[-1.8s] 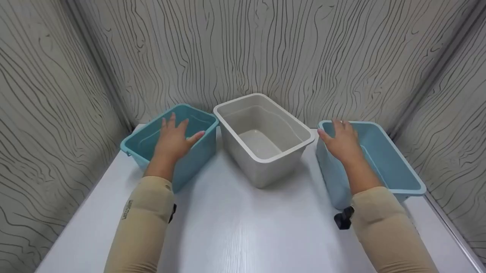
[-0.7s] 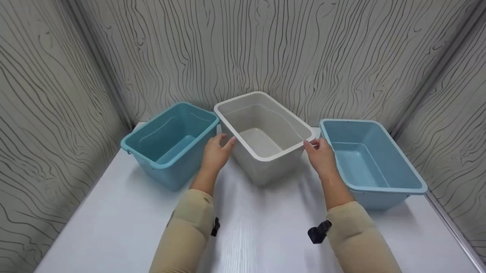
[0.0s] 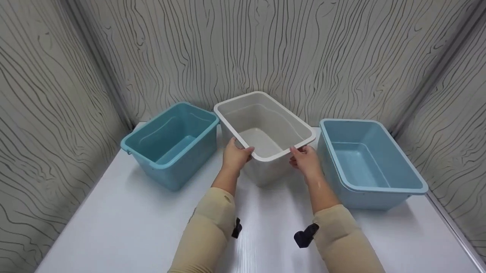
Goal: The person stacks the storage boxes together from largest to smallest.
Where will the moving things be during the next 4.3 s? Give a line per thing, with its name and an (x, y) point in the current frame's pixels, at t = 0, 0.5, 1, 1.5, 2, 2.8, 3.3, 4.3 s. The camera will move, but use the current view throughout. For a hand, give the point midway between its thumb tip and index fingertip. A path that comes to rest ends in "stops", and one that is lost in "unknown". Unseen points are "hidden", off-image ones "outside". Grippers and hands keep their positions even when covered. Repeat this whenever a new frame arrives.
white plastic storage box: (264, 138) (267, 139) (271, 142) (272, 146) (266, 152) stops
left hand: (252, 149) (257, 151) (248, 149) (228, 141) (217, 140) (215, 149) (219, 152) (219, 159)
right hand: (299, 156) (303, 154) (310, 154) (315, 158) (315, 159) unknown

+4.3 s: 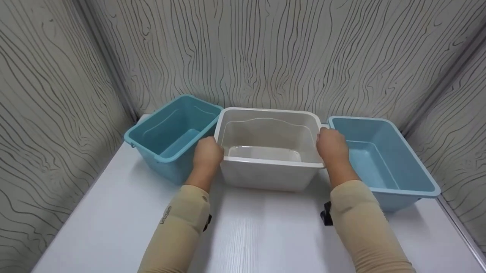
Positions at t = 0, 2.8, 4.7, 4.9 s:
light blue plastic storage box: (379, 162) (375, 162) (393, 129) (389, 116)
left hand: (224, 154) (357, 202) (373, 183) (367, 175)
right hand: (326, 143) (431, 182) unknown

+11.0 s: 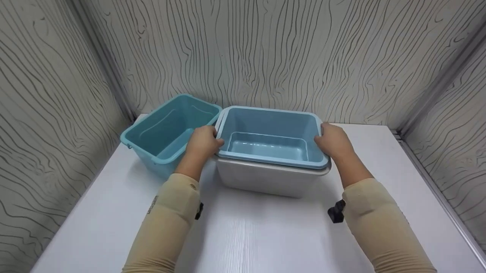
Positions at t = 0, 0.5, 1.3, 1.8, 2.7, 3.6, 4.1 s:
left hand: (227, 147) (228, 144) (229, 142) (229, 141) (200, 138) (148, 157) (152, 160)
right hand: (326, 137) (326, 139) (326, 137) (326, 137) (309, 126) (253, 146) (245, 151)

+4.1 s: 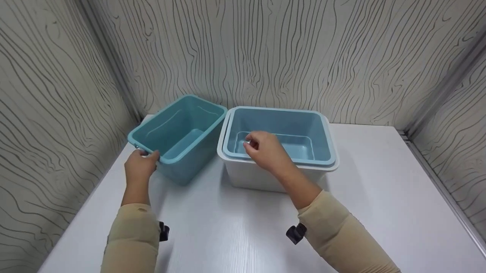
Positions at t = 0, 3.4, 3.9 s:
teal plastic storage box: (178, 137) (153, 109) (185, 91)
left hand: (158, 159) (101, 129) (129, 112)
right hand: (250, 151) (215, 132) (251, 115)

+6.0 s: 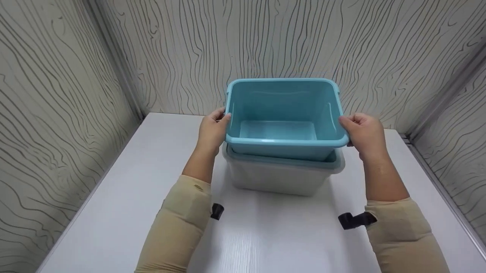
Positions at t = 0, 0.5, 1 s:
teal plastic storage box: (285, 119) (284, 128) (283, 130)
left hand: (234, 117) (238, 125) (243, 135)
right hand: (346, 128) (341, 138) (338, 145)

